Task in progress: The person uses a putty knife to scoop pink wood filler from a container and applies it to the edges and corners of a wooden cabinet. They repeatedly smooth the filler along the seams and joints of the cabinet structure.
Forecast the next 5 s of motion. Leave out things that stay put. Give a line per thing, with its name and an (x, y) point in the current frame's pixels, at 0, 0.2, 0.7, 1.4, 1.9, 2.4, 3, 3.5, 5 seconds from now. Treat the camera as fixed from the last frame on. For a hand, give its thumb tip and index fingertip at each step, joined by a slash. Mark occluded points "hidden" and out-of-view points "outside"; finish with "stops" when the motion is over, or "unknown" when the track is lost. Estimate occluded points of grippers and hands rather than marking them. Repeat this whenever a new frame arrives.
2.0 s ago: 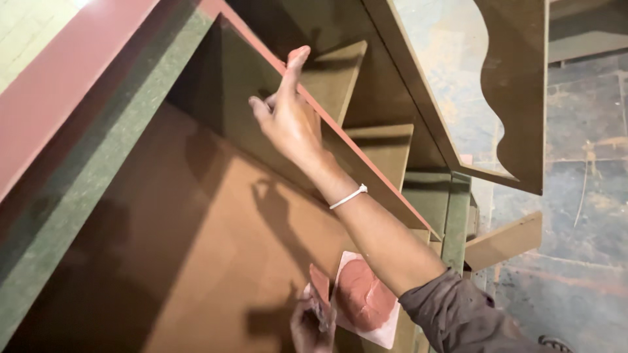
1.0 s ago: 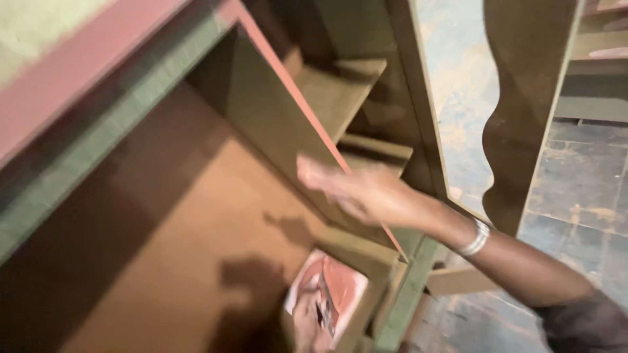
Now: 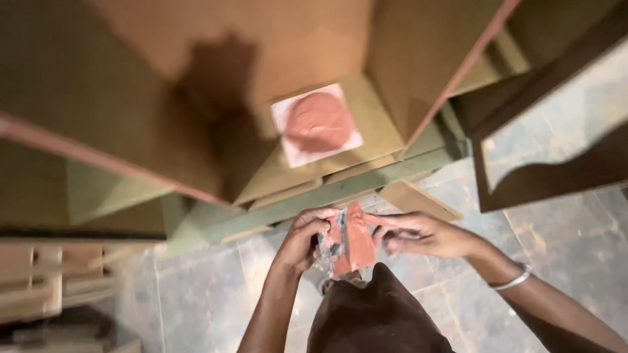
flat metal putty scraper coated in pink filler: (350, 241) (318, 253) (250, 273) (254, 274) (253, 277) (270, 267) (267, 271) (271, 262) (300, 244)
left hand: (326, 224)/(335, 214) (293, 244)/(303, 232) (233, 295)/(232, 284) (245, 292)/(243, 280) (248, 296)/(243, 286) (266, 287)/(261, 277) (263, 291)/(259, 280) (264, 281)/(261, 271) (296, 262)/(293, 255)
right hand: (387, 247)/(360, 217) (347, 232)/(319, 217) (260, 258)/(250, 271) (212, 195)/(210, 224) (242, 224)/(247, 203) (230, 206)/(225, 202) (267, 176)/(260, 200) (247, 186)/(244, 196) (283, 166)/(277, 184)

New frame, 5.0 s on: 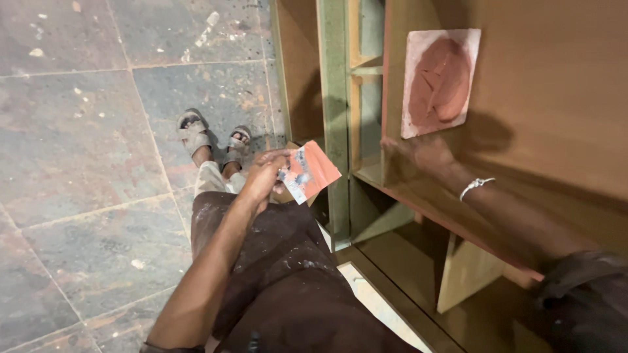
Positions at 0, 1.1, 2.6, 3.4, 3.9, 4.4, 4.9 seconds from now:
flat metal putty scraper coated in pink filler: (310, 172) (317, 188) (228, 39) outside outside outside outside
left hand: (284, 160)/(293, 153) (296, 175)/(307, 171) outside outside outside outside outside
right hand: (410, 155)/(387, 135) (381, 167)/(373, 154) (366, 116)/outside outside outside outside outside

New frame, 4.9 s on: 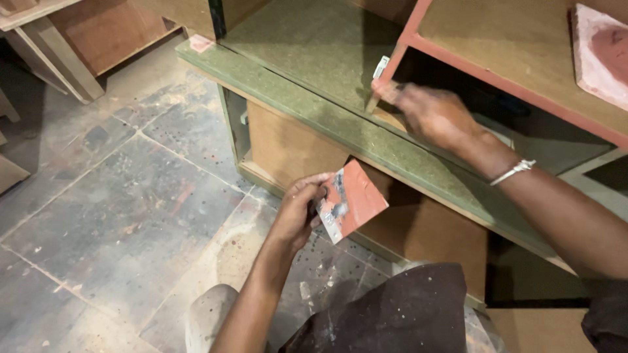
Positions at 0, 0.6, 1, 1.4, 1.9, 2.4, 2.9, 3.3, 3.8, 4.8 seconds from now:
flat metal putty scraper coated in pink filler: (350, 201) (351, 208) (351, 213) (344, 213) (363, 235) (365, 217) (342, 231) (354, 236) (345, 230) (355, 239)
left hand: (322, 186)/(337, 177) (324, 198)/(341, 188) (325, 203)/(342, 195) (318, 202)/(334, 193) (343, 216)/(356, 205) (337, 205)/(349, 199) (314, 224)/(325, 212) (326, 226)/(343, 215) (316, 217)/(332, 210) (327, 227)/(343, 218)
right hand: (405, 106)/(376, 84) (413, 109)/(378, 82) (425, 89)/(384, 60) (409, 105)/(361, 108) (411, 238)/(371, 212) (429, 259)/(387, 241) (413, 106)/(370, 113) (394, 107)/(360, 120) (469, 152)/(426, 144) (448, 132)/(406, 137)

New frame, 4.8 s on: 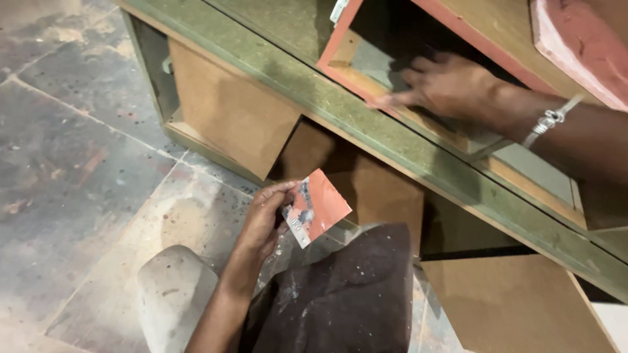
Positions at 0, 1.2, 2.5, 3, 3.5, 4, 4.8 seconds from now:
flat metal putty scraper coated in pink filler: (315, 208) (377, 225) (504, 248) (502, 248) (482, 248) (471, 249) (545, 311)
left hand: (286, 195)/(303, 185) (358, 202)/(369, 199) (483, 223)/(497, 218) (482, 225)/(496, 219) (466, 221)/(473, 217) (454, 225)/(463, 221) (550, 283)/(553, 288)
right hand: (414, 97)/(371, 100) (468, 282)/(463, 233) (611, 159)/(616, 123) (600, 159)/(577, 133) (587, 174)/(557, 163) (616, 191)/(549, 181) outside/(585, 310)

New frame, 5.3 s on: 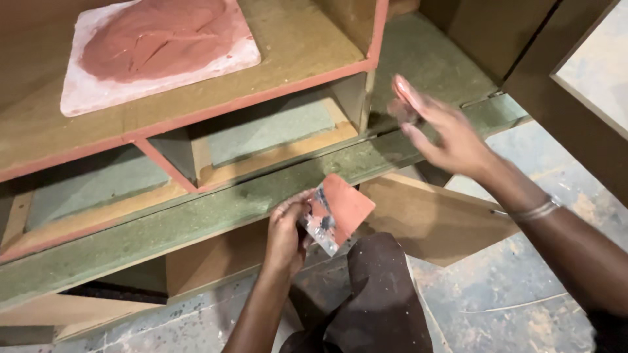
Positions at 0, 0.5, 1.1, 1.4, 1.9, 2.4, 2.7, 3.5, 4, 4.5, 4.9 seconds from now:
flat metal putty scraper coated in pink filler: (338, 214) (341, 224) (347, 227) (356, 227) (358, 235) (356, 231) (361, 227) (334, 257) (303, 230) (230, 234) (187, 244)
left hand: (301, 204)/(314, 195) (308, 211)/(321, 199) (316, 215)/(327, 205) (327, 216)/(335, 206) (330, 222)/(340, 212) (329, 219)/(339, 209) (335, 214)/(347, 205) (308, 236)/(318, 226) (273, 214)/(285, 210) (202, 210)/(226, 207) (171, 209)/(194, 208)
right hand: (408, 132)/(405, 85) (402, 70)/(381, 56) (399, 81)/(363, 105) (396, 52)/(371, 51) (395, 46)/(374, 42) (407, 89)/(365, 120) (411, 101)/(372, 129) (369, 282)/(351, 243) (357, 236)/(334, 221) (310, 195)/(324, 176) (312, 173)/(334, 160)

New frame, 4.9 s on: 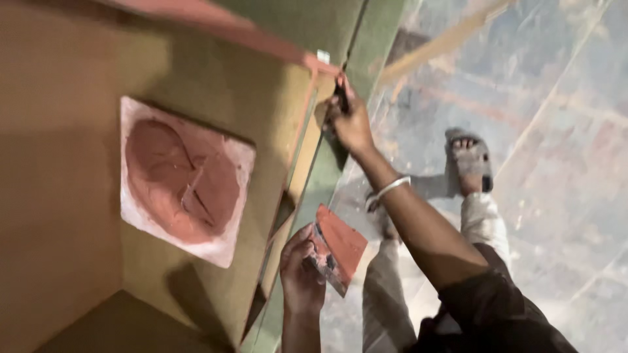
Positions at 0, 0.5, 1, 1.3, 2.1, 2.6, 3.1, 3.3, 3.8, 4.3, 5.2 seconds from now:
flat metal putty scraper coated in pink filler: (338, 249) (332, 266) (336, 274) (336, 274) (337, 280) (338, 277) (338, 279) (334, 280) (318, 282) (309, 284) (302, 287)
left hand: (305, 244)/(311, 226) (301, 257)/(308, 240) (306, 263)/(314, 246) (308, 264)/(317, 247) (306, 271)/(316, 256) (307, 269)/(313, 255) (312, 270)/(326, 261) (308, 269)/(319, 252) (290, 274)/(297, 258) (282, 278)/(289, 260) (279, 280)/(285, 263)
right hand: (334, 104)/(339, 71) (328, 97)/(343, 58) (337, 92)/(352, 57) (312, 129)/(321, 104) (349, 75)/(357, 44) (347, 100)/(330, 77) (332, 134)/(334, 109) (321, 138)/(333, 110) (318, 121)/(337, 86) (311, 163)/(324, 127) (311, 195)/(314, 165)

